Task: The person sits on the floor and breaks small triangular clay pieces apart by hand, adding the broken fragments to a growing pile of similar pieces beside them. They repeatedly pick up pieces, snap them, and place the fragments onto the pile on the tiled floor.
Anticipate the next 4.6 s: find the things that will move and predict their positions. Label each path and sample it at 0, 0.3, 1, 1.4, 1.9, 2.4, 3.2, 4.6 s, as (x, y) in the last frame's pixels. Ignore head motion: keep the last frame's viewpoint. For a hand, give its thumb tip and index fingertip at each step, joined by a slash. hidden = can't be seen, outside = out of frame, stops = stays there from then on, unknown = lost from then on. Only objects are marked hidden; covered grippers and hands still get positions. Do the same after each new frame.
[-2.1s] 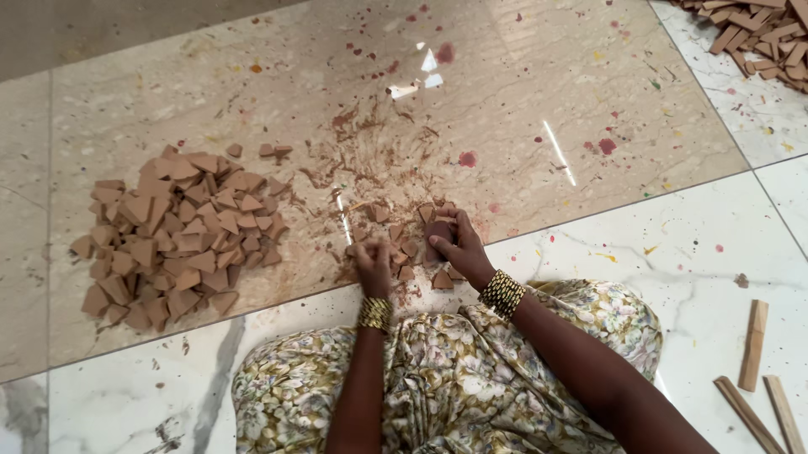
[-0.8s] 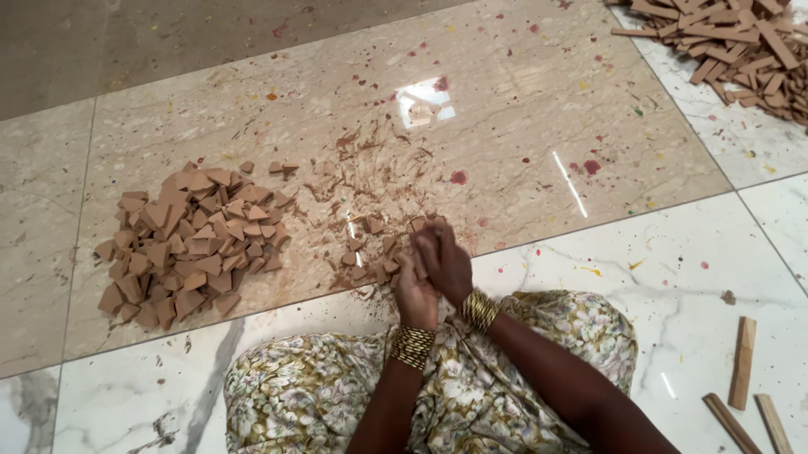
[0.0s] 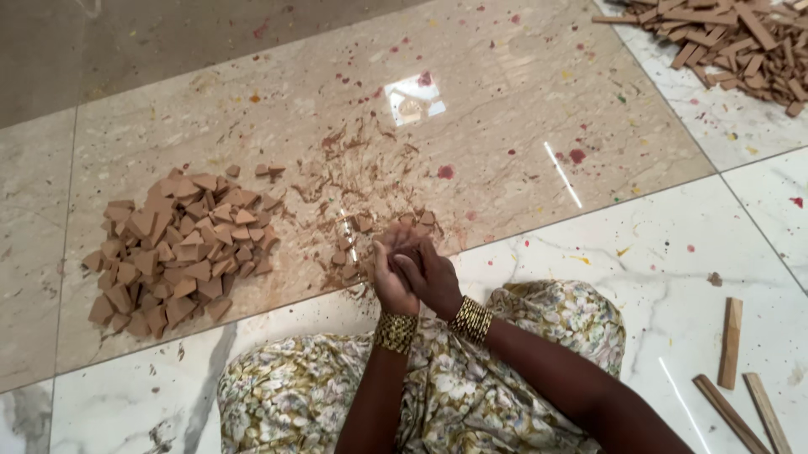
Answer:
dark maroon sandpaper piece: (407, 257) (407, 259) (412, 241) (416, 241) (410, 245) (412, 246) (421, 237) (411, 245)
left hand: (379, 250)/(406, 229) (379, 252)/(401, 232) (379, 247)/(407, 236) (391, 253)/(411, 241) (396, 247)/(407, 252) (383, 244)/(393, 258) (388, 246)/(403, 242) (362, 248)/(398, 232)
right hand: (400, 251)/(408, 239) (401, 252)/(410, 236) (408, 246)/(417, 235) (418, 228)/(424, 218) (411, 235)/(412, 226) (413, 231)/(412, 224) (409, 241)/(414, 234) (403, 248)/(407, 238)

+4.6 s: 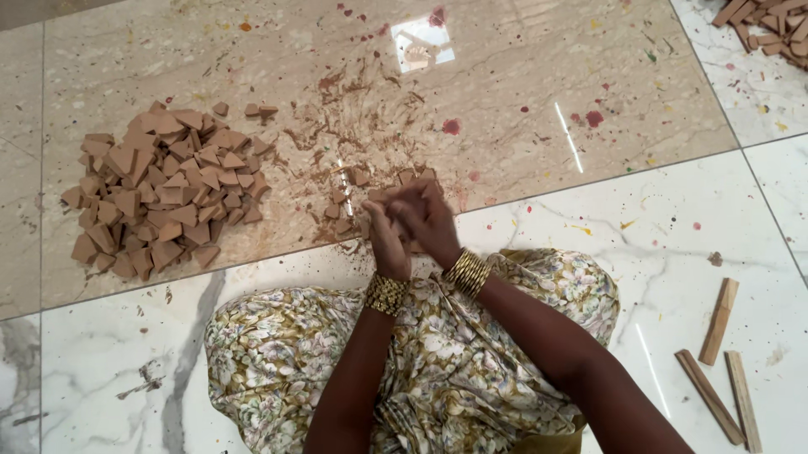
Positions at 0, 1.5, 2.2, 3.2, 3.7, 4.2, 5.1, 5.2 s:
dark maroon sandpaper piece: (408, 203) (390, 207) (403, 224) (411, 207) (413, 204) (424, 190) (397, 215) (399, 212)
small brown triangular piece: hidden (395, 247) hidden (403, 235) (401, 222) (410, 210) (384, 218) (385, 216)
left hand: (357, 203)/(396, 188) (376, 208)/(401, 207) (369, 200)/(387, 216) (380, 201)/(397, 190) (376, 199)/(387, 226) (403, 205)/(410, 204) (374, 199)/(380, 214) (376, 201)/(382, 214)
right hand: (399, 205)/(404, 195) (394, 229)/(387, 221) (393, 222)/(405, 221) (403, 211)/(415, 216) (410, 209)/(411, 185) (413, 199)/(416, 184) (403, 219)/(397, 210) (405, 217)/(402, 207)

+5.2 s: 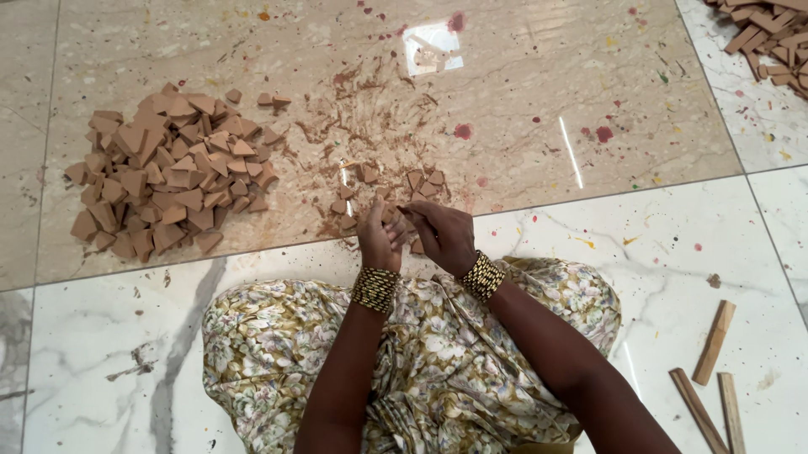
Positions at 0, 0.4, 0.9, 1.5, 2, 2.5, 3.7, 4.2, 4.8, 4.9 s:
dark maroon sandpaper piece: (407, 212) (412, 204) (425, 194) (418, 195) (407, 212) (396, 230) (404, 210) (413, 217) (372, 207) (339, 195)
small brown triangular piece: (390, 216) (382, 204) (403, 217) hidden hidden (383, 214) hidden (401, 238) hidden hidden
left hand: (382, 200)/(387, 213) (365, 187)/(374, 205) (388, 197)/(396, 210) (388, 201)/(394, 207) (373, 207)/(400, 201) (348, 208)/(394, 190) (371, 201)/(396, 208) (387, 215)/(406, 218) (354, 204)/(369, 212) (323, 190)/(339, 195)
right hand: (412, 217)/(409, 207) (421, 212)/(420, 202) (429, 199)/(430, 191) (423, 192)/(420, 189) (398, 221)/(400, 205) (394, 234)/(389, 220) (408, 205)/(399, 209) (408, 212)/(410, 230) (373, 214)/(374, 214) (334, 198)/(338, 197)

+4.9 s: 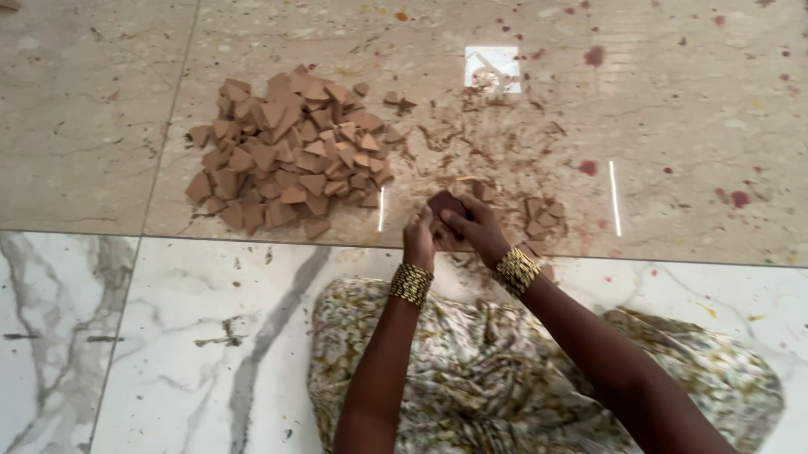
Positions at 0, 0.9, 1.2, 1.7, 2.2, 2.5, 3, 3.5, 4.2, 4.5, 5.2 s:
dark maroon sandpaper piece: (446, 207) (464, 212) (544, 250) (509, 240) (514, 233) (524, 225) (515, 240) (539, 217) (530, 220) (532, 227) (534, 225)
small brown triangular piece: hidden hidden hidden (491, 253) hidden hidden hidden (487, 238) hidden hidden (501, 233)
left hand: (424, 198)/(436, 206) (432, 205)/(438, 201) (469, 229)/(475, 229) (463, 236)/(479, 242) (481, 222)/(508, 220) (484, 210)/(513, 204) (459, 219)/(506, 210) (471, 215)/(487, 202) (489, 219)/(502, 231) stops
right hand: (441, 210)/(442, 209) (464, 214)/(464, 209) (542, 262)/(529, 249) (492, 262)/(505, 255) (516, 230)/(523, 221) (521, 224)/(534, 212) (520, 230)/(523, 215) (545, 208)/(549, 197) (521, 224)/(523, 219) (527, 226)/(528, 216) (528, 230)/(536, 200)

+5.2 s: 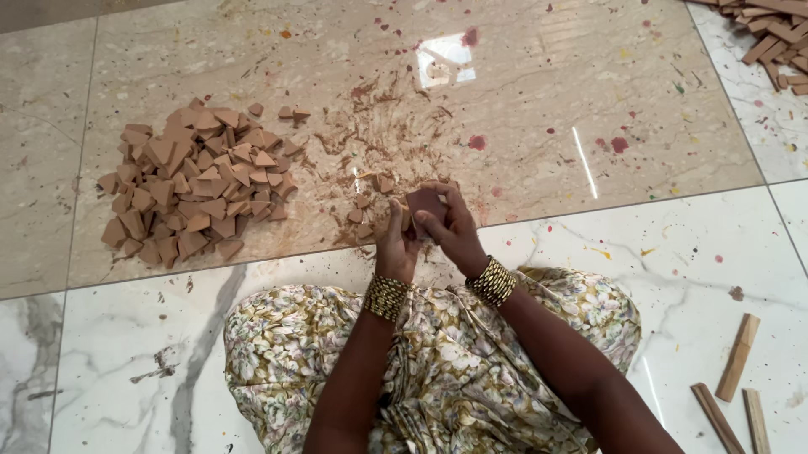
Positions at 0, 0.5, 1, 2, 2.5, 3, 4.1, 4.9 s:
dark maroon sandpaper piece: (425, 206) (430, 206) (435, 202) (439, 203) (432, 206) (422, 218) (435, 208) (420, 225)
small brown triangular piece: (405, 218) (417, 230) (418, 225) (418, 229) (416, 228) hidden (414, 222) (416, 226)
right hand: (419, 211)/(423, 182) (421, 209)/(425, 199) (422, 203)/(422, 196) (437, 193)/(437, 184) (421, 206)/(424, 197) (417, 214)/(419, 207) (427, 205)/(429, 194) (410, 226)/(412, 214)

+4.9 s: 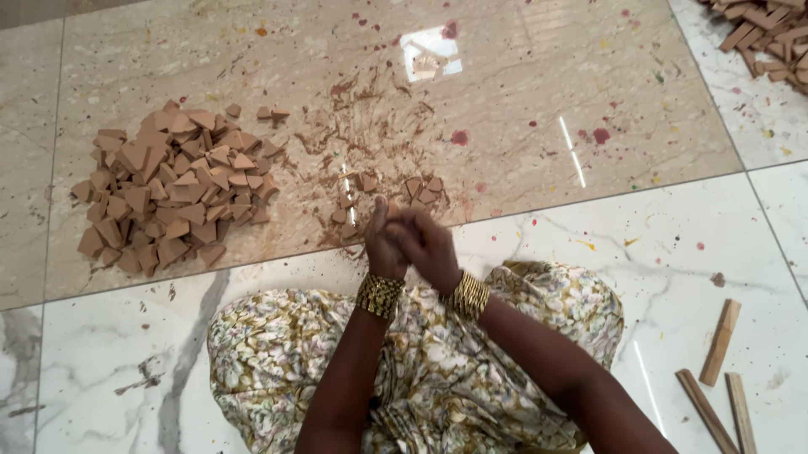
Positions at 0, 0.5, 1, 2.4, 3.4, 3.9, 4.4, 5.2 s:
dark maroon sandpaper piece: (404, 223) (415, 206) (409, 216) (418, 202) (408, 199) (312, 147) (419, 185) (396, 207)
left hand: (373, 196)/(391, 214) (398, 206)/(410, 218) (384, 206)/(395, 205) (383, 203)/(393, 206) (388, 225)/(388, 211) (286, 221)/(293, 206) (342, 215)/(356, 208) (373, 222)/(392, 216)
right hand: (395, 224)/(396, 213) (409, 199)/(409, 187) (404, 211)/(402, 200) (408, 200)/(410, 189) (395, 215)/(396, 213) (299, 157)/(293, 158) (405, 199)/(407, 194) (395, 220)/(394, 191)

